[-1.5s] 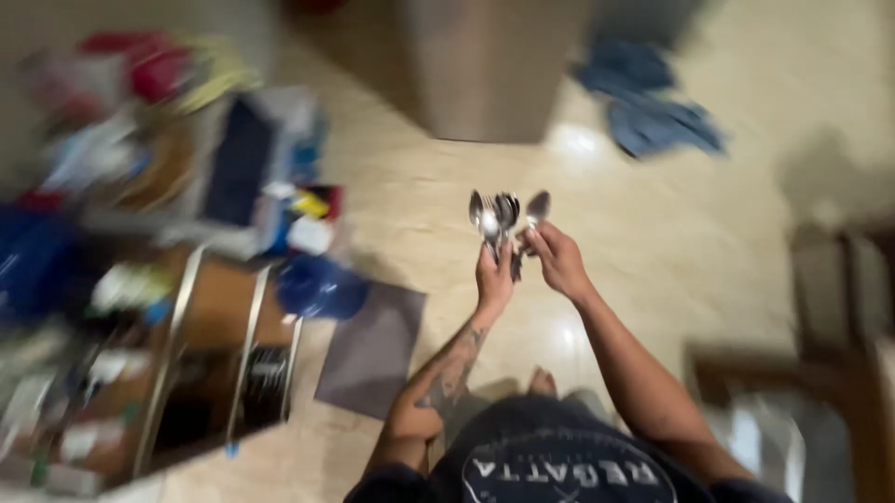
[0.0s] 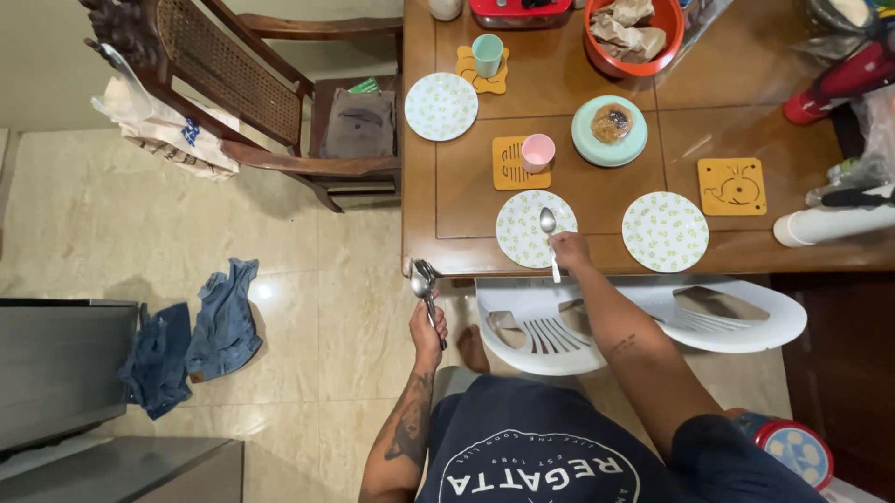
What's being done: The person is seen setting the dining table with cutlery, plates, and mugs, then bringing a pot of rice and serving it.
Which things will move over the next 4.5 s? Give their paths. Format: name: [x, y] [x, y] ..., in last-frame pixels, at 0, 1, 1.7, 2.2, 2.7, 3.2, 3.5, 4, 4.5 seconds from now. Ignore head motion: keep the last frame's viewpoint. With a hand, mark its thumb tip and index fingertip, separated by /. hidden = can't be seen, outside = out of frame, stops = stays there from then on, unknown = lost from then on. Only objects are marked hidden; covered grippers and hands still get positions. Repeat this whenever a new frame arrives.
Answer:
bunch of metal cutlery: [427, 291] [469, 239] [447, 257] [441, 262] [454, 252] [472, 243] [492, 235] [551, 228] [613, 241]
left hand: [421, 299]/[438, 291] [477, 259]/[479, 260] [458, 269]/[460, 269] [447, 282]/[451, 275] [458, 272]/[461, 264] [471, 263]/[474, 254] [495, 260]/[499, 250] [551, 255]/[547, 245] [625, 260]/[625, 259]
right hand: [548, 239]/[550, 241] [490, 249]/[486, 252] [532, 225]/[533, 228] [535, 239]/[538, 240] [531, 248]/[539, 247] [522, 237]/[532, 238] [494, 252]/[498, 253] [553, 241]/[563, 248] [715, 190]/[704, 194]

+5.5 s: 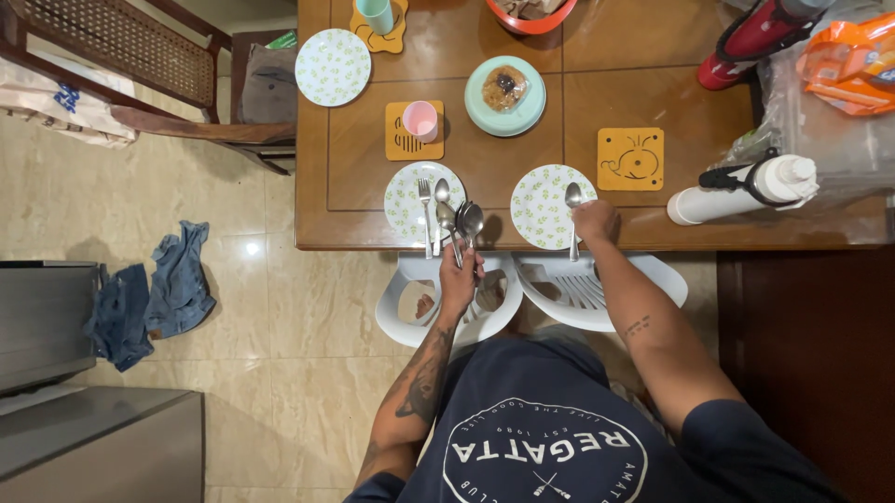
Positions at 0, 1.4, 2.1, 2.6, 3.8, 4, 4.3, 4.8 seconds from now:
bunch of metal cutlery: [463, 231] [499, 230] [338, 238] [285, 223] [233, 138] [234, 137] [277, 135] [412, 400]
metal spoon: hidden [517, 244] [375, 226] [326, 211] [311, 77] [307, 70] stops
left hand: [472, 249]/[470, 243] [505, 250]/[499, 249] [355, 253]/[346, 252] [316, 232]/[301, 234] [237, 152]/[243, 159] [240, 151]/[247, 156] [265, 145]/[283, 151] [393, 408]/[410, 404]
right hand: [572, 211]/[576, 212] [520, 222]/[526, 209] [407, 210]/[417, 203] [348, 216]/[350, 217] [326, 87]/[327, 90] [333, 94]/[330, 99] [329, 134]/[328, 134] [405, 397]/[411, 381]

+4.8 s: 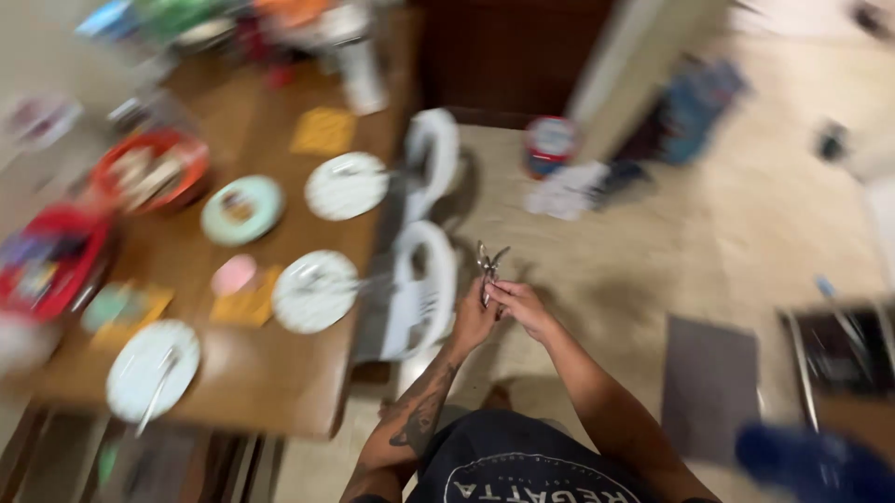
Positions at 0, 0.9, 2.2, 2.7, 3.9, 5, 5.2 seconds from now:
bunch of metal cutlery: [488, 271] [846, 363] hidden hidden hidden hidden hidden
metal fork: hidden hidden hidden hidden hidden [472, 379] [412, 356]
metal fork: hidden hidden hidden hidden hidden [485, 425] [408, 405]
left hand: [495, 289]/[493, 276] [820, 360]/[810, 355] outside outside [873, 383]/[869, 384] [490, 419]/[474, 429] [423, 401]/[402, 406]
right hand: [490, 287]/[481, 288] [836, 387]/[817, 380] [838, 366]/[839, 373] [864, 365]/[884, 377] outside/[877, 401] [461, 382]/[456, 387] [414, 357]/[409, 363]

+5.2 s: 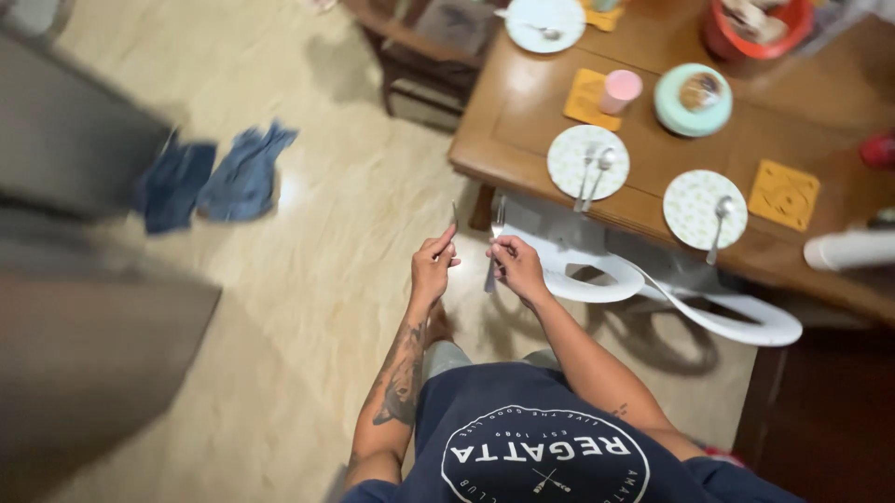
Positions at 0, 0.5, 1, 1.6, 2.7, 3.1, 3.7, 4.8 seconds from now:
metal fork: [495, 246] [561, 169] [722, 207] [704, 204] [698, 207] [698, 207] [698, 207] hidden
metal fork: [453, 232] [481, 108] [564, 120] [604, 112] outside outside outside outside
left hand: [453, 246]/[454, 226] [470, 140]/[478, 125] [545, 149]/[547, 142] [571, 145]/[570, 138] [522, 32]/[531, 24] [488, 1]/outside [509, 17]/outside outside
right hand: [495, 247]/[490, 242] [549, 174]/[559, 170] [715, 210]/[726, 208] [693, 212]/[704, 210] [554, 57]/[560, 59] [545, 33]/[553, 32] [552, 21]/[570, 10] outside

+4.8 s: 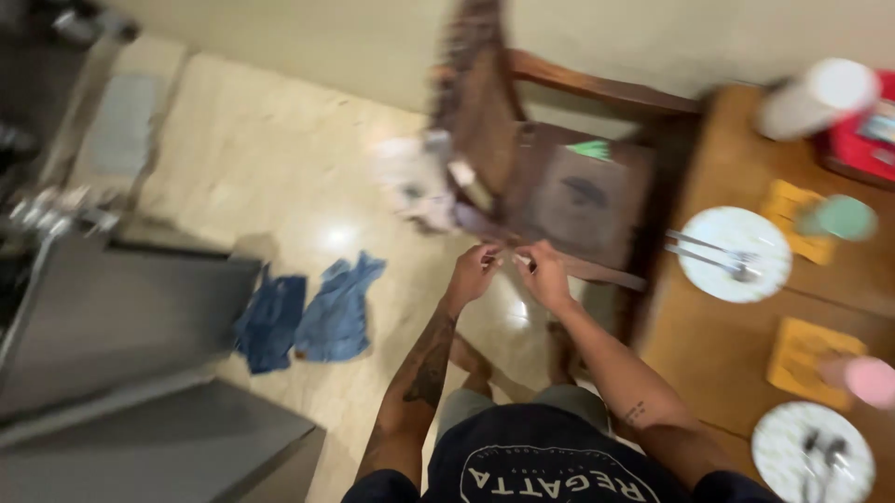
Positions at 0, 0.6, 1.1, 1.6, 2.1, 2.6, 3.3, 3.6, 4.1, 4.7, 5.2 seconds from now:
left hand: [501, 260]/[498, 246] [257, 299]/[255, 291] [184, 207]/[181, 205] [96, 111]/[96, 111] [8, 43]/[8, 44] outside outside outside outside outside outside
right hand: [516, 258]/[520, 248] [309, 274]/[309, 263] [219, 163]/[222, 158] [132, 79]/[137, 76] [51, 12]/[62, 12] outside outside outside outside outside outside

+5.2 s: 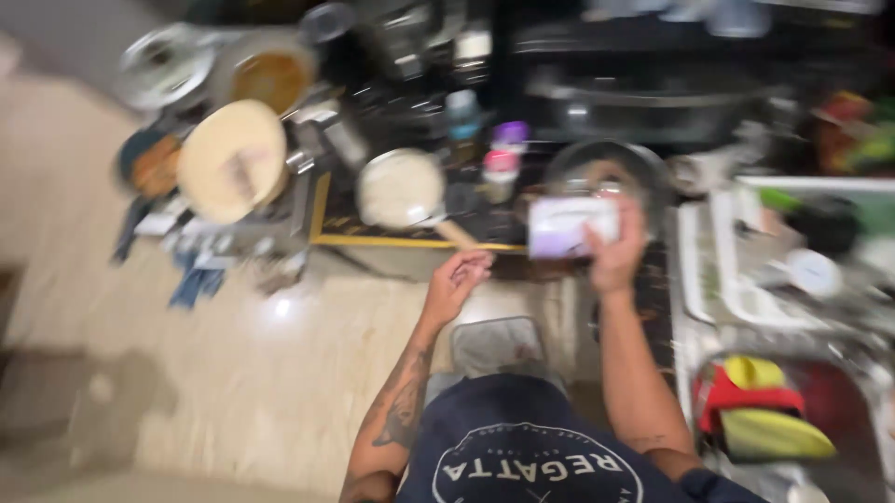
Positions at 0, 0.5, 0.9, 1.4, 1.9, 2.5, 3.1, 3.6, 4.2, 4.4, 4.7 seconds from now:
white and purple mug with blue inside: [571, 228] [291, 325] [170, 373] outside outside outside outside outside outside outside outside
left hand: [479, 271]/[484, 255] [279, 369]/[231, 342] [123, 388]/[83, 397] outside outside outside outside outside outside outside outside
right hand: [584, 225]/[605, 198] [251, 314]/[254, 316] [121, 360]/[134, 370] outside/[10, 343] outside outside outside outside outside outside outside

